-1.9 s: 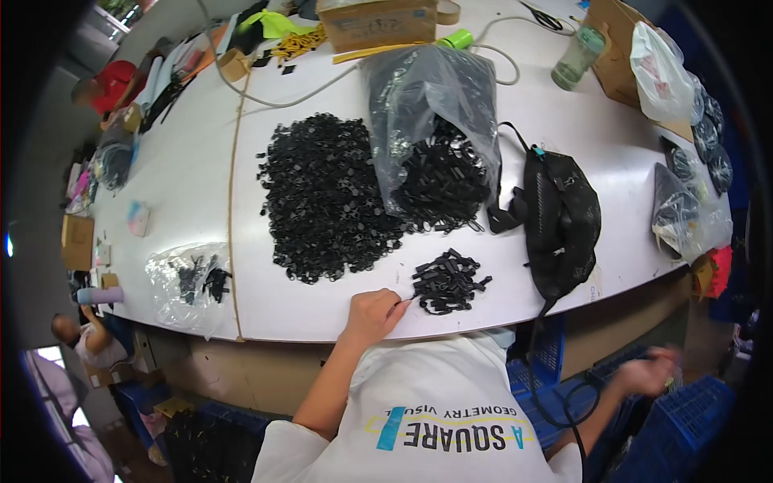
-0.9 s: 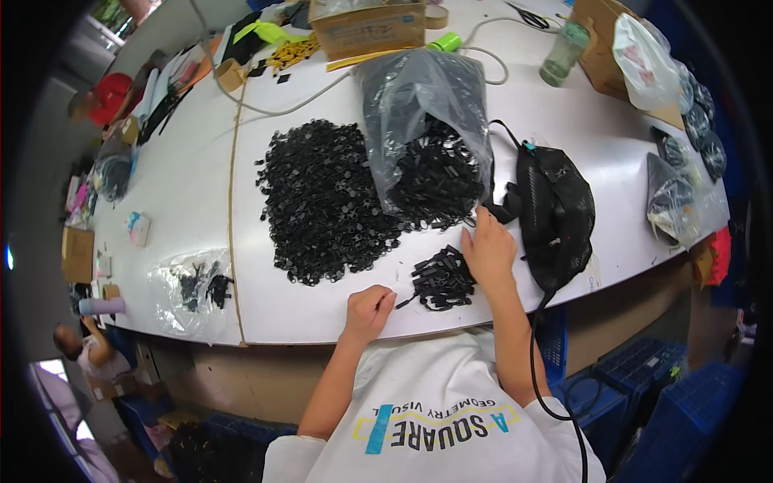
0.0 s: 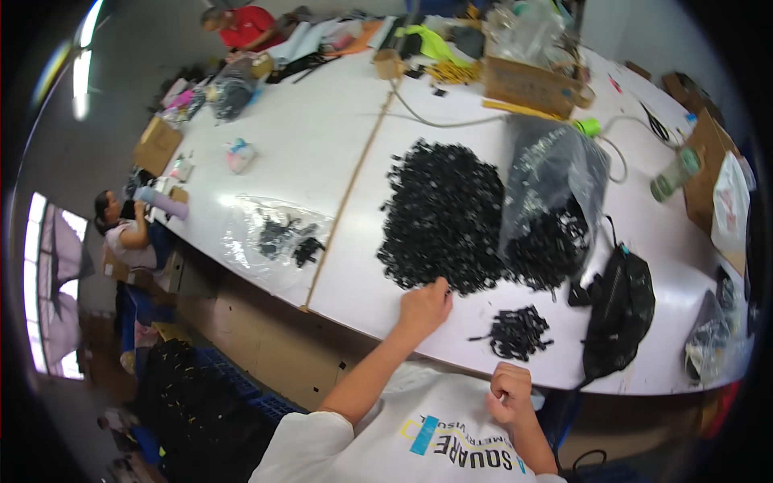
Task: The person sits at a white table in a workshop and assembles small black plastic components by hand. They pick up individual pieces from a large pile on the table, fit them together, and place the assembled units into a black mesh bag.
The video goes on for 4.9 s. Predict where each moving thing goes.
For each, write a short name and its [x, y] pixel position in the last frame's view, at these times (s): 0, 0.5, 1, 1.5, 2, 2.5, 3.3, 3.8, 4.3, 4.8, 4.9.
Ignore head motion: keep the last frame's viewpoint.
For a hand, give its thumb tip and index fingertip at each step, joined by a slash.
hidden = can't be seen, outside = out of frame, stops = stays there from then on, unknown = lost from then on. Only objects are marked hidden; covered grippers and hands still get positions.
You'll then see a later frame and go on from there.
black zipper slider: [448, 291] [461, 310] [477, 335] [480, 355] [470, 398] [469, 371] [488, 355] [498, 346] [508, 336] [501, 339] [499, 340]
black corded zipper pull: [532, 323] [498, 355] [507, 350] [483, 353] [475, 398] [472, 372] [492, 365] [471, 355] [512, 341] [506, 353] [504, 338]
left hand: [450, 296]/[442, 290] [452, 301]/[448, 298] [465, 336]/[468, 332] [469, 352]/[477, 350] [456, 392]/[461, 389] [465, 370]/[465, 378] [482, 354]/[488, 346] [464, 352]/[473, 348] [498, 338]/[498, 331] [503, 343]/[499, 337] [501, 324]/[500, 321]
right hand: [489, 395]/[500, 394] [500, 363]/[502, 356] [497, 348]/[502, 347] [491, 363]/[486, 353] [476, 399]/[479, 400] [474, 380]/[476, 374] [483, 370]/[489, 368] [470, 368]/[475, 361] [504, 345]/[508, 340] [495, 348]/[500, 350] [501, 341]/[503, 339]

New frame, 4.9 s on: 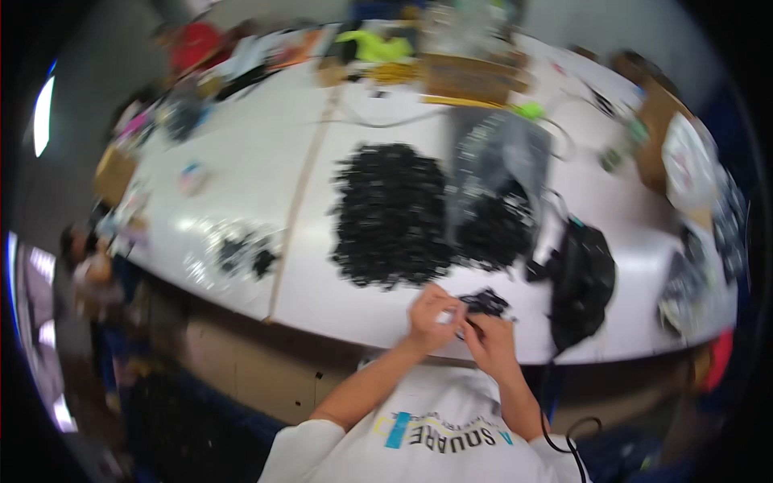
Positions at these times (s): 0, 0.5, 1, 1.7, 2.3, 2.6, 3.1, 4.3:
black corded zipper pull: hidden hidden hidden hidden hidden hidden [510, 241] [474, 314]
left hand: [464, 310]/[463, 307] [451, 332]/[447, 329] [453, 326]/[446, 326] [412, 308]/[413, 307] [423, 305]/[410, 302] [425, 301]/[407, 286] [423, 281]/[413, 280] [412, 280]/[412, 278]
right hand: [467, 327]/[469, 325] [468, 334]/[476, 337] [464, 334]/[469, 338] [568, 269]/[560, 277] [496, 311]/[505, 306] [498, 284]/[512, 270] [511, 242]/[515, 242] [476, 316]/[477, 317]

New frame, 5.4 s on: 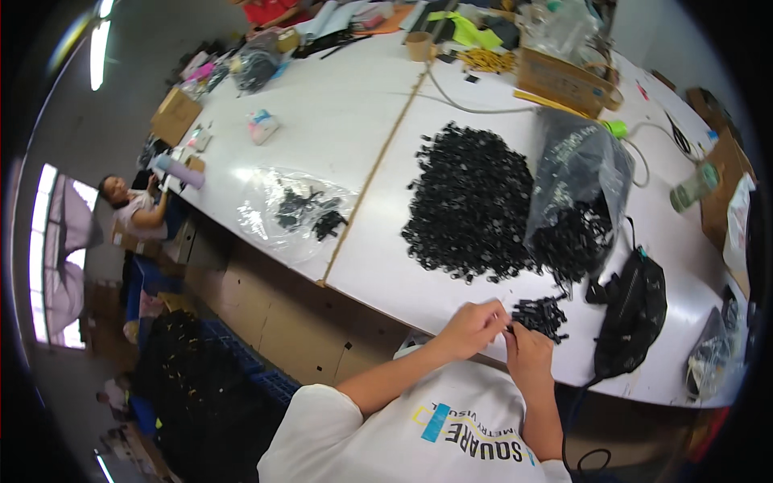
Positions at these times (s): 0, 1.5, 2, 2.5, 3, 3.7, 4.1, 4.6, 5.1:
black zipper slider: [507, 325] [505, 345] [505, 331] [487, 338] hidden hidden hidden hidden hidden
black corded zipper pull: [511, 330] [509, 354] [509, 337] [496, 349] hidden hidden hidden hidden hidden
black zipper slider: hidden hidden hidden hidden hidden [484, 275] [493, 282] [508, 296] [513, 307]
black corded zipper pull: hidden hidden hidden hidden hidden [571, 285] [583, 305] [578, 297] [556, 322]
left hand: [505, 323]/[499, 334] [502, 348]/[503, 345] [505, 334]/[503, 334] [487, 339]/[476, 336] [484, 290]/[481, 275] [477, 282]/[476, 277] [487, 288]/[487, 282] [500, 299]/[500, 296] [503, 308]/[507, 304]
right hand: [505, 334]/[511, 328] [500, 354]/[511, 357] [503, 347]/[507, 354] [500, 363]/[509, 363] [541, 313]/[558, 306] [570, 291]/[577, 286] [594, 294]/[596, 292] [579, 301]/[579, 296] [555, 321]/[556, 320]

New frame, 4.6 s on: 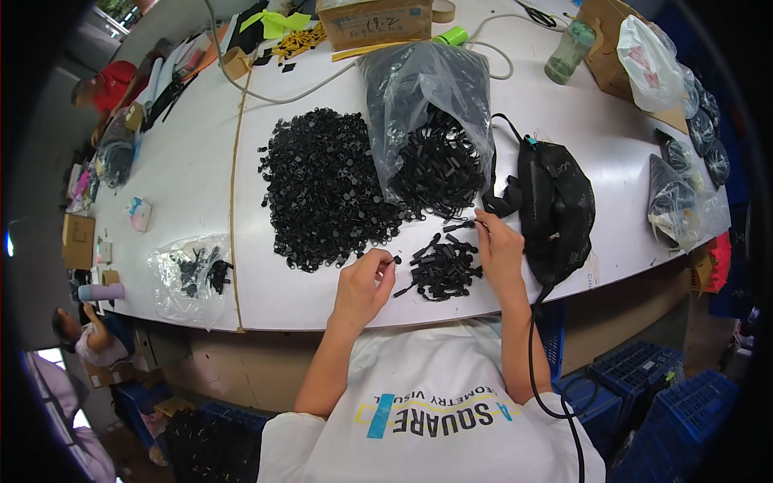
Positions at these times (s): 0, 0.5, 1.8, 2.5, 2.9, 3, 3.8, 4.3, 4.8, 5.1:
black zipper slider: [396, 260] [407, 267] hidden [411, 312] [409, 310] [408, 304] [419, 313] [425, 319] [426, 306] [422, 325]
black corded zipper pull: [478, 221] [461, 261] [421, 321] [420, 323] [424, 322] [422, 320] [424, 312] [432, 323] [434, 312] [432, 326]
left hand: [390, 266]/[388, 263] [397, 274]/[399, 268] [405, 327]/[414, 325] [406, 307]/[414, 304] [405, 305]/[410, 304] [405, 303]/[408, 301] [417, 317]/[423, 306] [425, 328]/[424, 320] [422, 305]/[417, 306] [419, 321]/[408, 319]
right hand: [481, 225]/[479, 219] [458, 260]/[459, 259] [423, 333]/[422, 327] [413, 326]/[423, 319] [415, 326]/[419, 316] [415, 321]/[419, 313] [427, 317]/[436, 315] [424, 327]/[435, 322] [423, 319]/[431, 321] [426, 329]/[434, 328]

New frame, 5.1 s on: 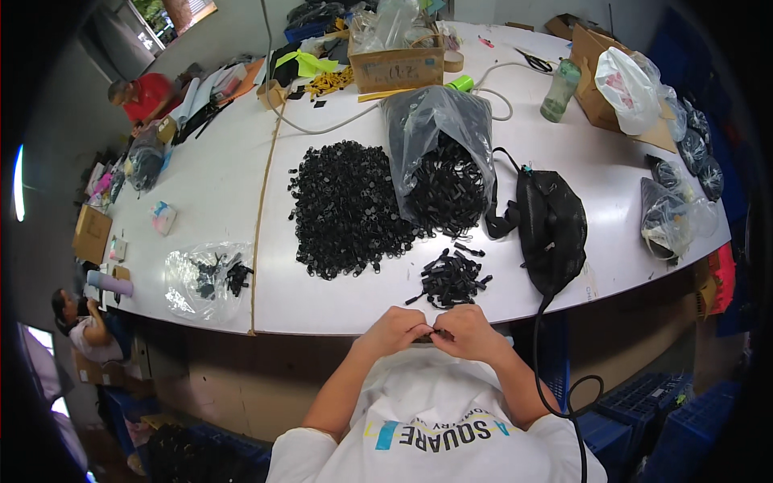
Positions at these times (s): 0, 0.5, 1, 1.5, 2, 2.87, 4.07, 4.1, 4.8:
black corded zipper pull: [441, 333] [451, 291] hidden hidden hidden hidden hidden hidden hidden
black zipper slider: hidden hidden [377, 263] [374, 270] [397, 288] [435, 296] [444, 326] [443, 325] [438, 332]
black corded zipper pull: hidden hidden [467, 234] [466, 243] [452, 275] [465, 306] [448, 329] [447, 329] [445, 339]
left hand: [428, 329]/[418, 328] [381, 280]/[369, 282] [377, 271]/[369, 268] [373, 274]/[368, 272] [391, 292]/[388, 290] [432, 301]/[428, 298] [442, 323]/[440, 334] [440, 321]/[439, 329] [428, 336]/[438, 325]
right hand: [435, 335]/[443, 333] [445, 299]/[458, 288] [468, 234]/[472, 229] [475, 253]/[470, 249] [458, 279]/[460, 266] [455, 298]/[457, 300] [443, 330]/[447, 320] [444, 332]/[447, 323] [442, 343]/[443, 331]

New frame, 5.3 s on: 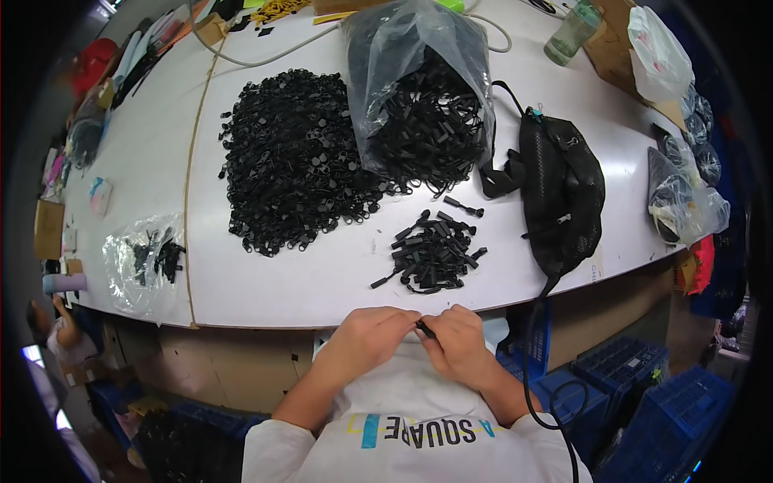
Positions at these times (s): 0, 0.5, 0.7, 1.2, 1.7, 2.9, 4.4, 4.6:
left hand: [405, 329]/[416, 316] [408, 329]/[418, 318] [412, 330]/[423, 317] [412, 335]/[420, 321] [413, 325]/[421, 309] [420, 328]/[411, 325] [317, 246]/[302, 245] [314, 249]/[303, 247]
right hand: [422, 334]/[424, 325] [424, 335]/[422, 327] [429, 333]/[427, 327] [432, 335]/[429, 327] [428, 332]/[430, 323] [422, 342]/[431, 338] [452, 191]/[459, 170] [456, 173]/[463, 166]

